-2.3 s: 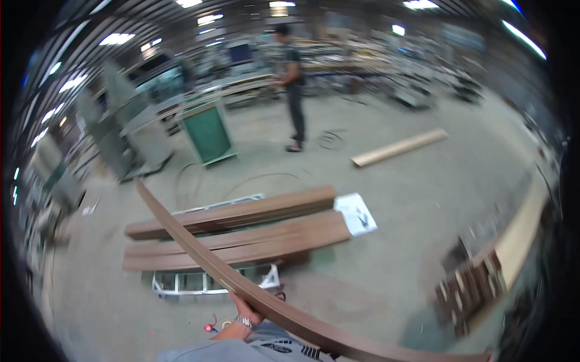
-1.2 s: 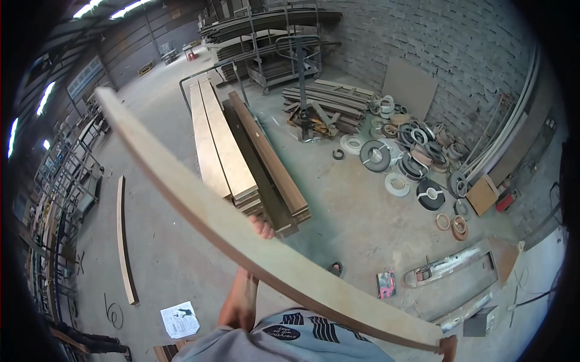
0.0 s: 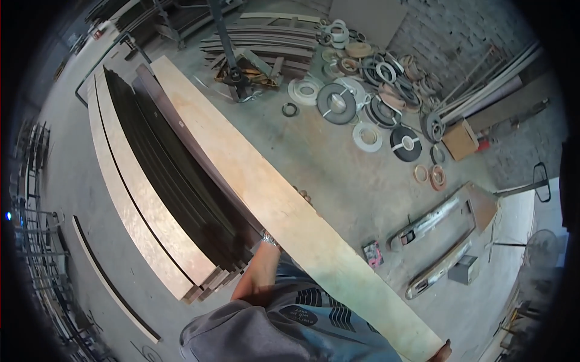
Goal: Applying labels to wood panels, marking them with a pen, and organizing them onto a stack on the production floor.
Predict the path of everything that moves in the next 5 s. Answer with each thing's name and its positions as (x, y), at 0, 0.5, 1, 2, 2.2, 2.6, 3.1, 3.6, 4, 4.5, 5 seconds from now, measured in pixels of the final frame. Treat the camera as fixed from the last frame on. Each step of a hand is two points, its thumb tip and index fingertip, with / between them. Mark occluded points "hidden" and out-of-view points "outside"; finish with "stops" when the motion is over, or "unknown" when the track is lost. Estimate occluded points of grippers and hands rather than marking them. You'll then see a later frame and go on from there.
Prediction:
long wood panel with pale back: (261, 188) (248, 175) (243, 156) (217, 155) (210, 153) (203, 145) (197, 137) (190, 125) (185, 123) (192, 137) (192, 137)
left hand: (283, 193)/(297, 193) (271, 178)/(286, 185) (266, 181)/(289, 179) (249, 185)/(266, 177) (238, 180)/(256, 172) (228, 167)/(245, 160) (213, 158)/(221, 167) (199, 150)/(198, 157) (221, 210)/(220, 215) (267, 236)/(264, 238) (296, 335)/(299, 336)
right hand: (448, 341)/(441, 347) (435, 338)/(428, 343) (422, 342)/(433, 340) (455, 331)/(446, 341) (457, 329)/(449, 340) (442, 322)/(432, 333) (387, 255)/(382, 278) (315, 225)/(315, 239) (270, 207)/(273, 211) (329, 219)/(328, 222) (307, 244)/(308, 244)

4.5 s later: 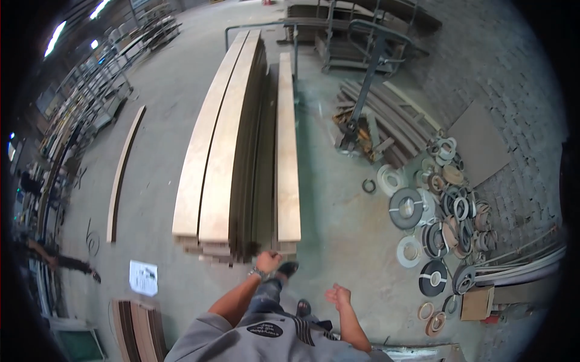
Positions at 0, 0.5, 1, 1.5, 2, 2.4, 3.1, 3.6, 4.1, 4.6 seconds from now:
long wood panel with pale back: (287, 136) (287, 136) (287, 136) (281, 161) (265, 145) (214, 175) (214, 175) hidden hidden hidden
left hand: (281, 256)/(277, 257) (223, 343)/(224, 346) outside outside (222, 346)/(226, 348) outside outside outside outside outside
right hand: (334, 285)/(332, 287) (302, 289)/(303, 290) (290, 265)/(302, 259) (282, 222)/(302, 209) (281, 234)/(298, 223) (275, 314)/(282, 308) outside outside outside (146, 340)/(147, 343)

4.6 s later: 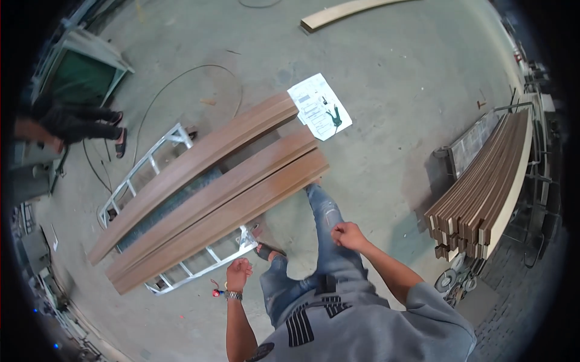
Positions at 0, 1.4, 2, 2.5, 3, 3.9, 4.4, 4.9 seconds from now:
long brown wood-grain panel: (177, 172) (177, 172) (177, 172) (192, 165) (200, 169) (179, 220) (170, 241) (65, 265)
left hand: (246, 260)/(247, 260) (289, 188)/(283, 172) (291, 142)/(284, 131) (264, 138)/(256, 107) (263, 141)/(262, 114) (169, 231)/(179, 222) (184, 249)/(192, 225) (135, 361)/(114, 311)
right hand: (335, 234)/(333, 238) (317, 181)/(314, 183) (330, 184)/(329, 182) (338, 182)/(335, 184) (320, 141)/(320, 142) (362, 122)/(360, 135) (473, 114)/(467, 114) (397, 119)/(396, 115)

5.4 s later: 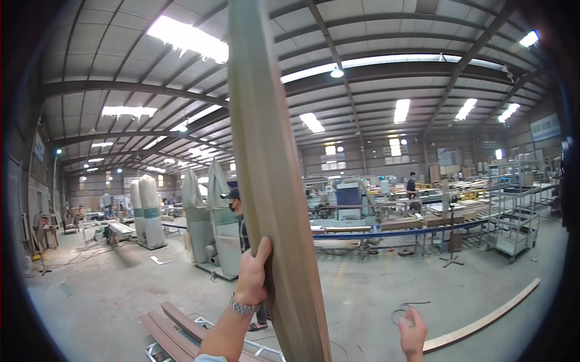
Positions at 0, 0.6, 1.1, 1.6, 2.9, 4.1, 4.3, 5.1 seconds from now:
long brown wood-grain panel: (272, 199) (299, 354) outside outside outside outside outside outside
left hand: (263, 241)/(273, 244) (303, 360)/(289, 345) outside outside outside outside outside outside
right hand: (402, 324)/(409, 311) (463, 252)/(459, 241) unknown

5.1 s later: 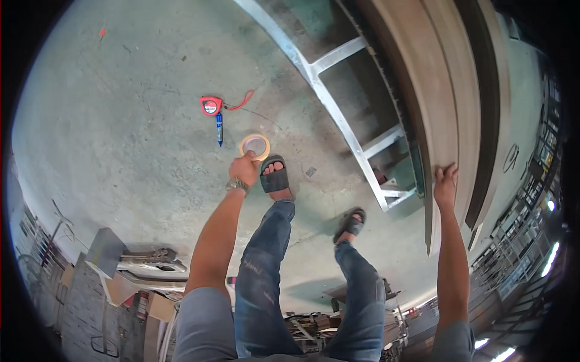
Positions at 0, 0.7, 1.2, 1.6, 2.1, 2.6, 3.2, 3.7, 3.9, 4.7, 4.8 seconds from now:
roll of masking tape: (255, 148) (405, 178) (431, 211) (443, 182) (469, 141) (442, 105) (432, 83) (424, 79) (424, 79) (427, 82) (428, 82)
strip of masking tape: hidden hidden hidden hidden hidden (448, 133) (449, 120) stops
left hand: (253, 163)/(251, 155) (376, 192)/(369, 187) (411, 220)/(408, 207) (422, 192)/(422, 172) (440, 153)/(444, 135) (432, 124)/(428, 104) (438, 109)/(437, 90) (433, 104)/(430, 88) stops
right hand: (439, 170)/(454, 163) (423, 165)/(443, 161) (425, 177)/(439, 159) (444, 172)/(442, 162) (451, 149)/(450, 134) (425, 135)/(424, 137) (435, 120)/(436, 127) (433, 121)/(437, 129) (429, 134)/(435, 138) (423, 117)/(438, 108) (421, 117)/(435, 107)

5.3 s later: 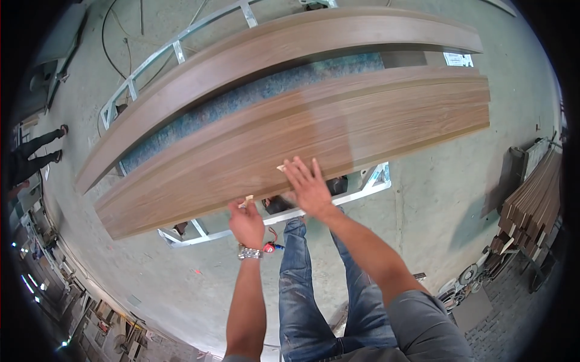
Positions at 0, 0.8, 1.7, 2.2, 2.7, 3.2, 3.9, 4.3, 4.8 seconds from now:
roll of masking tape: (245, 204) (248, 189) (240, 156) (233, 160) (235, 160) (235, 161) (240, 169) (213, 177) (181, 178)
strip of masking tape: hidden hidden (272, 140) (274, 133) (276, 133) (283, 131) (280, 131) (271, 134) hidden
left hand: (251, 201)/(242, 202) (254, 198)/(246, 186) (258, 145)/(240, 144) (263, 134)/(248, 130) (264, 134)/(251, 130) (259, 130)/(253, 131) (266, 137)/(255, 137) (219, 177)/(209, 178) (197, 181)/(184, 181)
right hand: (286, 194)/(285, 167) (309, 181)/(310, 159) (285, 133)/(289, 135) (286, 128)/(290, 129) (288, 129)/(291, 131) (274, 161)/(269, 136) (263, 161)/(262, 137) (287, 155)/(281, 132) (271, 156)/(260, 136)

